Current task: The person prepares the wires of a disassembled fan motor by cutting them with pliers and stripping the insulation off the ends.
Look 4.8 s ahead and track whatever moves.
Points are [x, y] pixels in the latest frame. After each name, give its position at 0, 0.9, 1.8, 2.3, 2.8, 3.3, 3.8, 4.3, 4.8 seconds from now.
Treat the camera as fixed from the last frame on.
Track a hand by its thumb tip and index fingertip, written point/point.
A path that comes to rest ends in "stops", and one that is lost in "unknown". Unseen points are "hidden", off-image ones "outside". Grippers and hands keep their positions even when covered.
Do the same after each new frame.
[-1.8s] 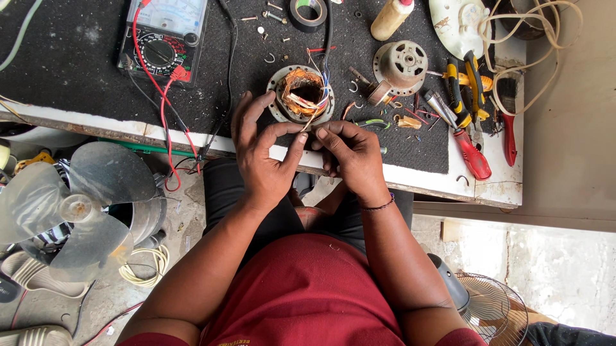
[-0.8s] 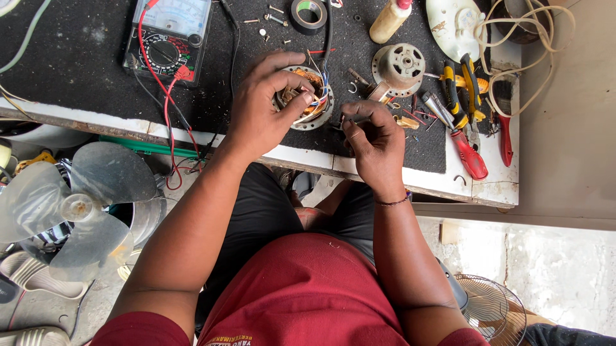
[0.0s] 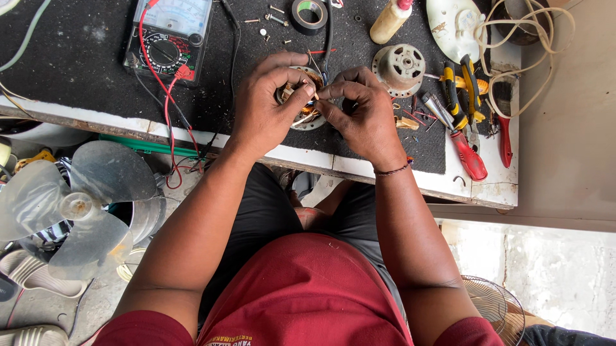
short white insulation sleeve: [314, 95] [310, 91] [311, 71] [348, 90] hidden hidden hidden hidden hidden
short white insulation sleeve: hidden hidden hidden hidden [301, 95] [305, 86] [307, 82] stops
left hand: [310, 85]/[310, 84] [299, 77]/[311, 68] [300, 62]/[301, 63] [292, 82]/[294, 48] [293, 93]/[297, 88] [297, 81]/[301, 75] [298, 76]/[302, 70] [306, 71]/[308, 67] [296, 67]/[301, 62]
right hand: [317, 104]/[318, 95] [317, 101]/[318, 97] [324, 97]/[329, 78] [352, 99]/[356, 90] [336, 98]/[328, 81] [322, 100]/[314, 86] [314, 86]/[314, 82] [309, 93]/[312, 87] [310, 94]/[314, 91]

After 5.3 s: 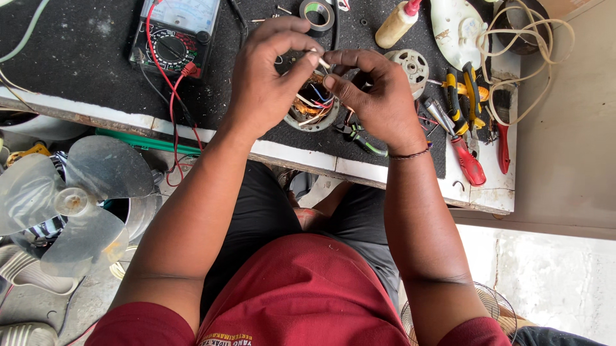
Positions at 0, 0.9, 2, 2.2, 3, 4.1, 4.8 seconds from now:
short white insulation sleeve: hidden [303, 97] [329, 79] [311, 53] [324, 58] hidden [357, 97]
left hand: [313, 54]/[317, 49] [296, 95]/[302, 91] [323, 67]/[320, 64] [304, 45]/[306, 35] [312, 52]/[312, 49] [311, 123]/[303, 114] [308, 120]/[304, 119]
right hand: [327, 80]/[328, 63] [348, 107]/[341, 90] [332, 92]/[334, 93] [334, 89]/[336, 93] [339, 86]/[341, 76] [339, 117]/[338, 106] [324, 126]/[326, 115]

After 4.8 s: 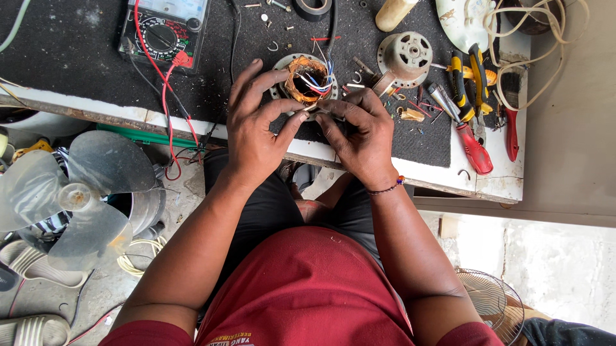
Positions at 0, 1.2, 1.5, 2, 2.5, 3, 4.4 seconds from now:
short white insulation sleeve: [309, 108] [309, 110] [294, 123] [310, 127] [359, 91] hidden hidden
left hand: [303, 110]/[299, 108] [303, 114]/[300, 115] [287, 120]/[283, 124] [299, 128]/[298, 127] [300, 115]/[291, 89] [296, 101]/[312, 29] [298, 115]/[305, 51]
right hand: [320, 116]/[322, 105] [322, 101]/[317, 98] [322, 101]/[317, 98] [322, 135]/[324, 121] [367, 95]/[368, 87] [334, 121]/[339, 106] [324, 125]/[331, 107]

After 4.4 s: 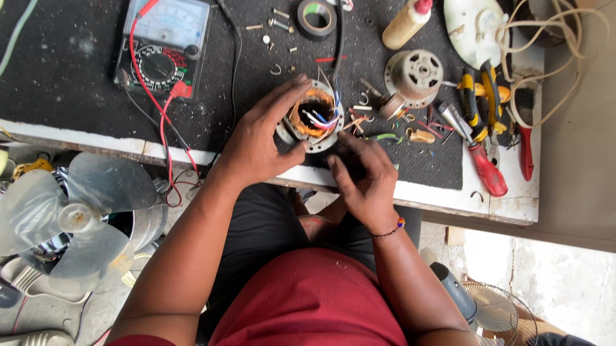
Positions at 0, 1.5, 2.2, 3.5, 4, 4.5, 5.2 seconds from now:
left hand: [303, 147]/[311, 83] [305, 130]/[307, 116] [330, 155]/[334, 147] [318, 129]/[316, 121] [315, 113]/[318, 109] [305, 112]/[307, 109] [305, 107]/[307, 104]
right hand: [332, 157]/[339, 138] [340, 154]/[340, 144] [349, 137]/[340, 122] [376, 128]/[380, 118] [376, 128]/[381, 118] [376, 129]/[382, 125] [376, 130]/[381, 126]

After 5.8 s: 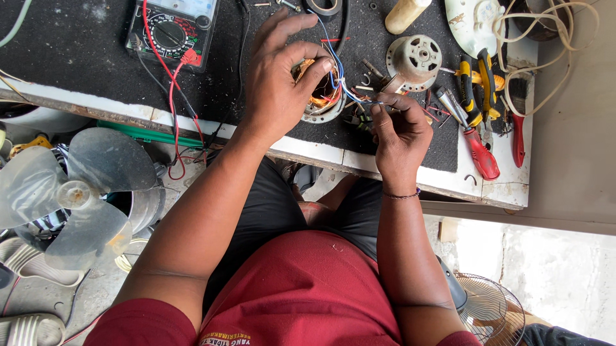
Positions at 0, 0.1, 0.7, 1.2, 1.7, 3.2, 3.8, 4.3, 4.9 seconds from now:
red multimeter probe: outside outside outside outside outside outside hidden hidden [383, 174]
left hand: [328, 60]/[326, 59] [329, 60]/[326, 59] [314, 68]/[312, 67] [311, 69]/[309, 70] [322, 63]/[318, 60] [329, 25]/[338, 17] outside outside [309, 146]/[309, 141]
right hand: [376, 107]/[381, 101] [376, 107]/[381, 102] [373, 112]/[378, 109] [370, 116]/[373, 114] [365, 121]/[369, 120] [354, 124]/[349, 119] [365, 118]/[370, 108] [387, 120]/[389, 114] [403, 178]/[388, 160]

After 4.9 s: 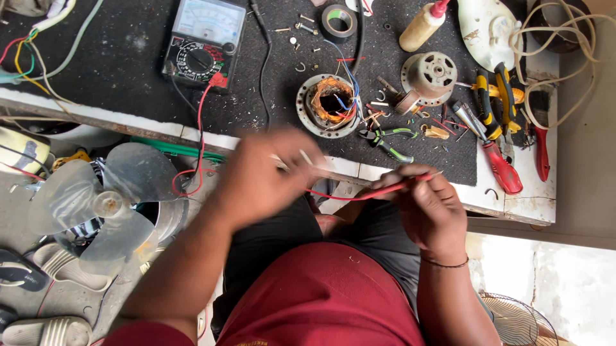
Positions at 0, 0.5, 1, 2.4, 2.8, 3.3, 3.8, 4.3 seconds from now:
red multimeter probe: [397, 186] [380, 211] [421, 165] [382, 154] [380, 154] [380, 154] [383, 154] [369, 139]
black multimeter probe: [256, 12] [251, 37] [244, 69] [312, 141] [311, 149] [311, 145] [302, 135] [304, 138]
left hand: [325, 159]/[325, 154] [267, 31]/[269, 30] [245, 74]/[253, 37] [319, 139]/[325, 125] [321, 142]/[324, 123] [321, 139]/[326, 127] [316, 123]/[324, 112] [316, 126]/[326, 115]
right hand: [417, 190]/[403, 173] [393, 201]/[374, 191] [417, 164]/[397, 145] [380, 152]/[374, 144] [380, 153]/[373, 145] [380, 154]/[373, 145] [382, 154]/[374, 143] [366, 135]/[368, 107]

